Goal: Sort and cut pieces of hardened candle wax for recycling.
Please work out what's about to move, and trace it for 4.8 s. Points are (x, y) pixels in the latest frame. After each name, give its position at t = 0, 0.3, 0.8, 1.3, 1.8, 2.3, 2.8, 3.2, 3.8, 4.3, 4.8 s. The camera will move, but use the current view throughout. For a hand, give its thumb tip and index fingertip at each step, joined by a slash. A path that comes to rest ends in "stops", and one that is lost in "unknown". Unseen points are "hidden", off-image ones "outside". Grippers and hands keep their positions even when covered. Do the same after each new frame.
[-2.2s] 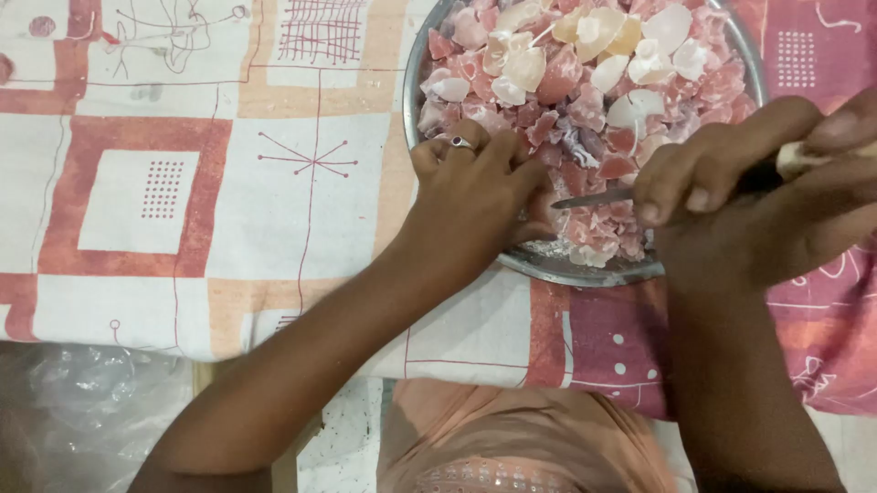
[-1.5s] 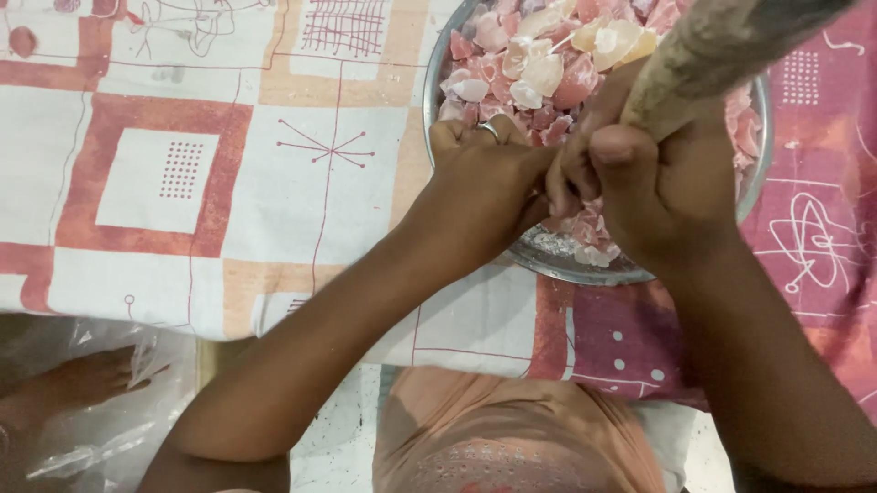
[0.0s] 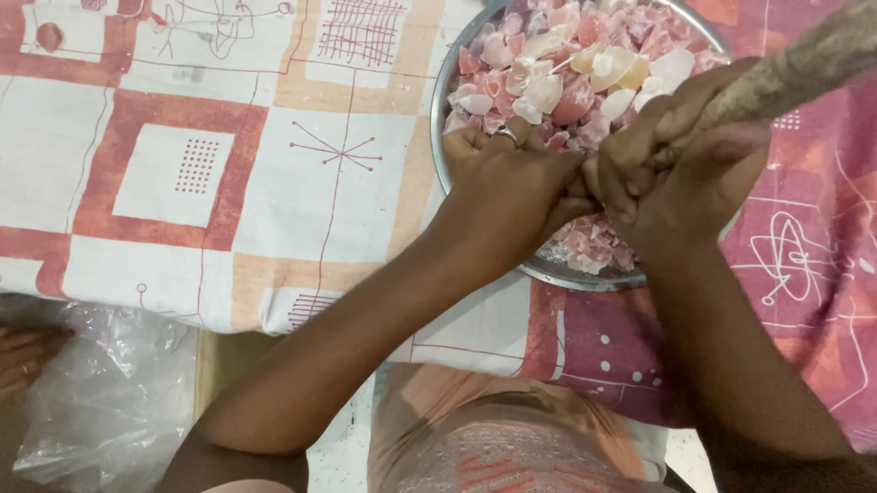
knife with pale worn handle: (665, 155) (651, 158) (780, 158) (786, 164) (802, 172) (777, 176) (767, 168) (762, 168) (745, 174) (735, 181) (745, 184)
pink wax fragment: hidden hidden hidden hidden (546, 184) (552, 204) (558, 224) (549, 214) (552, 199) hidden hidden
left hand: (597, 208)/(573, 194) (587, 220)/(574, 197) (556, 257)/(524, 222) (571, 257)/(538, 216) (556, 188)/(514, 179) (562, 211)/(558, 179) (555, 239)/(550, 206) (561, 224)/(525, 185) (557, 212)/(542, 175) (591, 209)/(586, 186) (597, 204)/(593, 186)
right hand: (747, 142)/(666, 133) (712, 152)/(635, 138) outside/(804, 178) outside/(806, 192) outside/(819, 181) outside/(805, 194) outside/(800, 185) outside/(810, 192) (856, 185)/(763, 174) (856, 198)/(774, 157) outside/(782, 146)

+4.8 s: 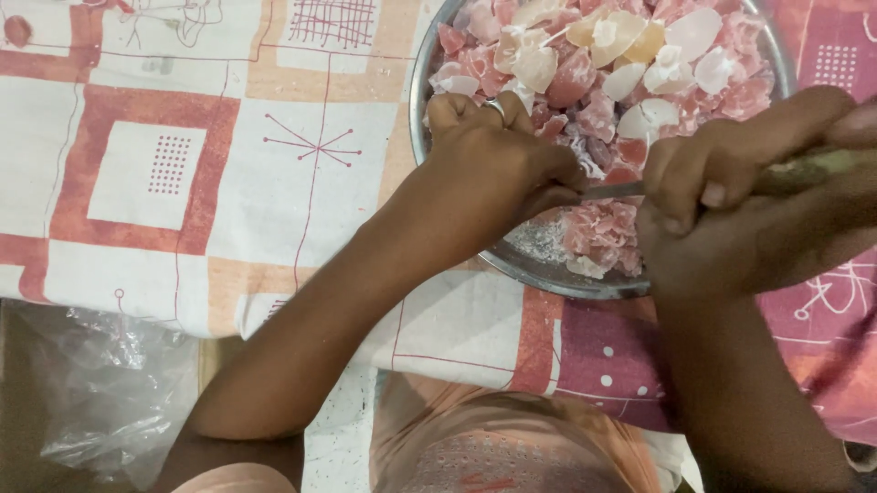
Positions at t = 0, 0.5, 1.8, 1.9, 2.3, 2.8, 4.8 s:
knife with pale worn handle: (747, 181) (696, 169) (856, 220) (866, 213) outside (851, 285) hidden
left hand: (575, 205)/(571, 184) (566, 218)/(556, 197) (606, 218)/(604, 158) (607, 222)/(609, 160) (602, 212)/(612, 149) (601, 197)/(617, 127) (655, 48)/(681, 26)
right hand: outside/(793, 134) (827, 194)/(736, 129) outside outside outside outside unknown

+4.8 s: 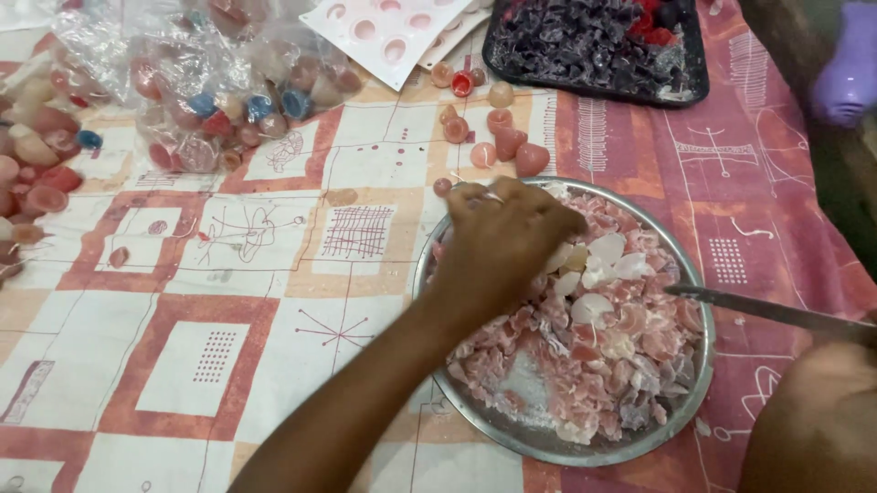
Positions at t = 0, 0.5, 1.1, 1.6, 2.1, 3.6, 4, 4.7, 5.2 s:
knife with pale worn handle: hidden hidden (812, 339) (810, 360) (804, 369) hidden (804, 442) outside (863, 469)
rounded dusty-pink wax piece: (500, 120) (500, 120) (500, 120) (500, 120) (491, 136) (549, 375) (538, 376) (569, 359) (563, 386)
small mauve wax piece: (477, 77) (477, 77) (485, 100) (435, 131) (435, 131) (435, 131) (435, 131) (435, 131) hidden
left hand: (566, 238)/(578, 225) (474, 112)/(474, 90) (489, 103)/(481, 92) (462, 114)/(444, 100) (506, 117)/(482, 103) (556, 413)/(572, 366) (545, 421)/(554, 375) (586, 415)/(594, 374) (569, 425)/(590, 399)

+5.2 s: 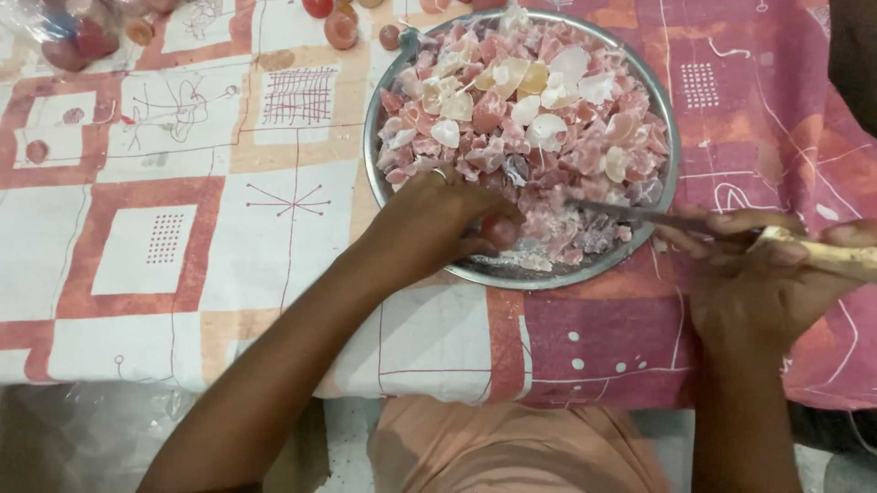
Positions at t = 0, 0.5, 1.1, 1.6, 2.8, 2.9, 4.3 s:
knife with pale worn handle: (754, 240) (764, 249) (803, 248) (783, 254) (815, 248) (799, 251) (624, 154)
left hand: (496, 250)/(513, 223) (494, 236)/(500, 219) (483, 235)/(497, 203) (484, 245)/(502, 223) (498, 244)/(501, 227) (499, 245)/(504, 228) (526, 225)/(523, 205)
right hand: (792, 237)/(752, 238) (841, 243)/(780, 231) outside/(814, 233) (814, 255)/(830, 242) outside/(799, 252) outside/(790, 258) (688, 115)/(633, 145)

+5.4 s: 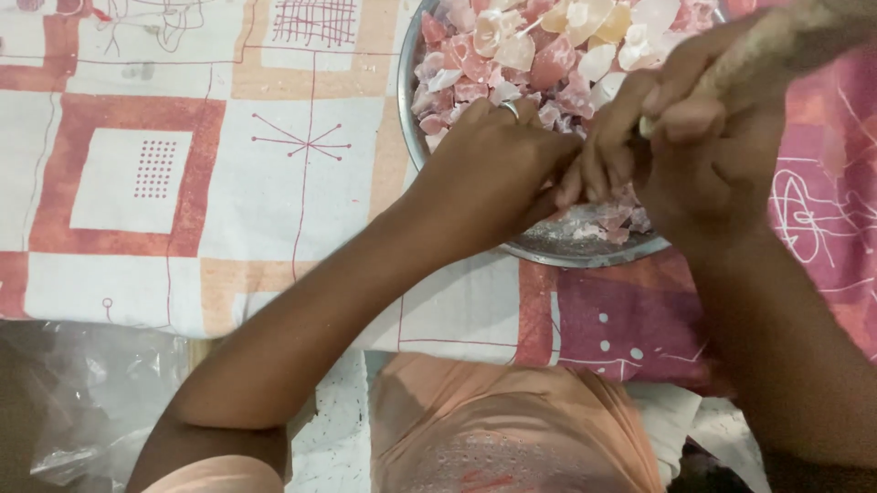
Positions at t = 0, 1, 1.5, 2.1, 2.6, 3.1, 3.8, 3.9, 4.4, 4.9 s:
knife with pale worn handle: (658, 120) (705, 166) (726, 167) (797, 227) (807, 225) (801, 226) (809, 231) (810, 233) (800, 228) (755, 207)
left hand: (577, 199)/(561, 184) (587, 222)/(569, 202) (584, 219)/(570, 199) (547, 273)/(556, 232) (550, 309)/(546, 262) (497, 128)/(484, 79) (509, 141)/(502, 99) (519, 205)/(532, 159) (535, 239)/(529, 181) (543, 240)/(536, 194)
right hand: (739, 139)/(659, 124) (875, 174)/(723, 140) outside/(711, 185) outside/(833, 265) outside/(832, 256) outside/(822, 259) outside/(829, 269) outside/(836, 267) outside/(871, 268) outside/(767, 223)

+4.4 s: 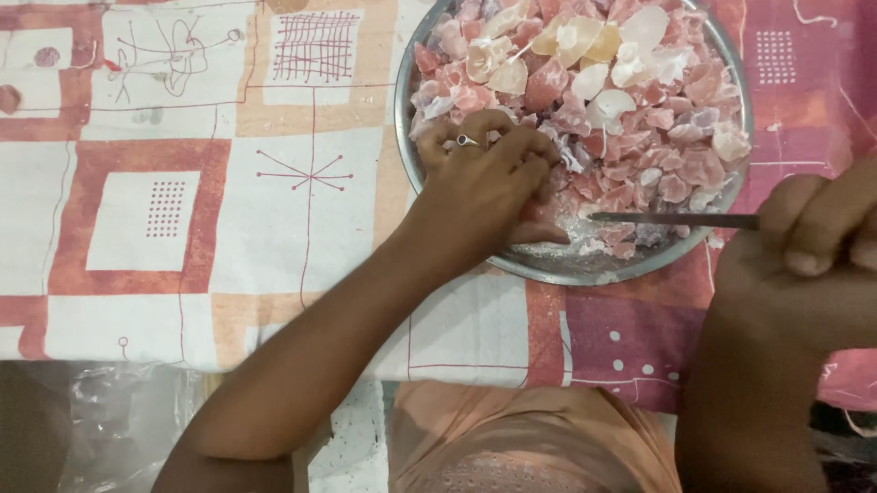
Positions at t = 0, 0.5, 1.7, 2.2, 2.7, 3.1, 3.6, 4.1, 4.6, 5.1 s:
knife with pale worn handle: (815, 226) (767, 206) (682, 169) (509, 289) (781, 175) (788, 177) (795, 162) (779, 179) (746, 189) (706, 154)
left hand: (549, 243)/(541, 187) (556, 244)/(548, 199) (571, 228)/(564, 197) (540, 220)/(548, 197) (533, 231)/(551, 188) (548, 229)/(549, 197) (572, 235)/(562, 180) (562, 213)/(533, 193) (554, 224)/(554, 197) (576, 213)/(571, 190)
right hand: outside outside/(780, 222) (837, 166)/(678, 145) (850, 191)/(688, 166) outside/(792, 169) outside/(807, 209) outside/(802, 207) outside/(803, 212) outside/(766, 219) (860, 140)/(706, 129)

